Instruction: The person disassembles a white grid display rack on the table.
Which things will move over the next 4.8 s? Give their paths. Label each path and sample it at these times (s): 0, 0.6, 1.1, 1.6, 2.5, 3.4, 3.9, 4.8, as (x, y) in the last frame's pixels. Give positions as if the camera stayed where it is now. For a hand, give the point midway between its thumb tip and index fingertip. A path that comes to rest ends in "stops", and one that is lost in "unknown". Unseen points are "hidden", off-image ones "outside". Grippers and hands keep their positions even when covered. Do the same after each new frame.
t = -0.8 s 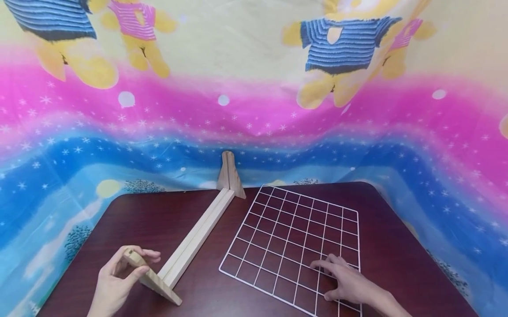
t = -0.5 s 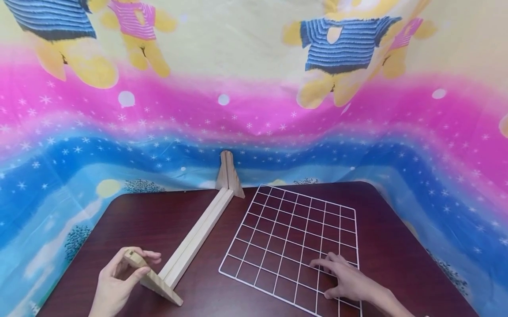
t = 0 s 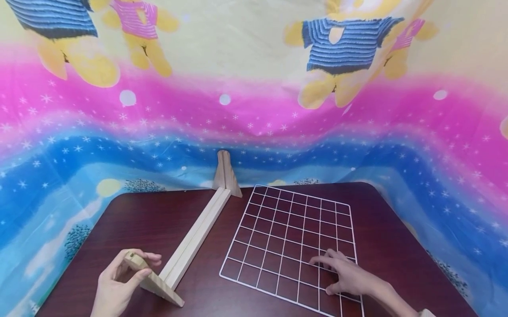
white wire grid panel: (294, 242) (293, 242) (291, 241) (290, 240) (290, 240) (289, 238) (287, 238) (286, 235)
left hand: (150, 264) (151, 266) (152, 267) (150, 267) (148, 270) (150, 274) stops
right hand: (320, 279) (319, 277) (319, 276) (319, 274) (321, 273) (321, 270) (321, 267) (314, 263)

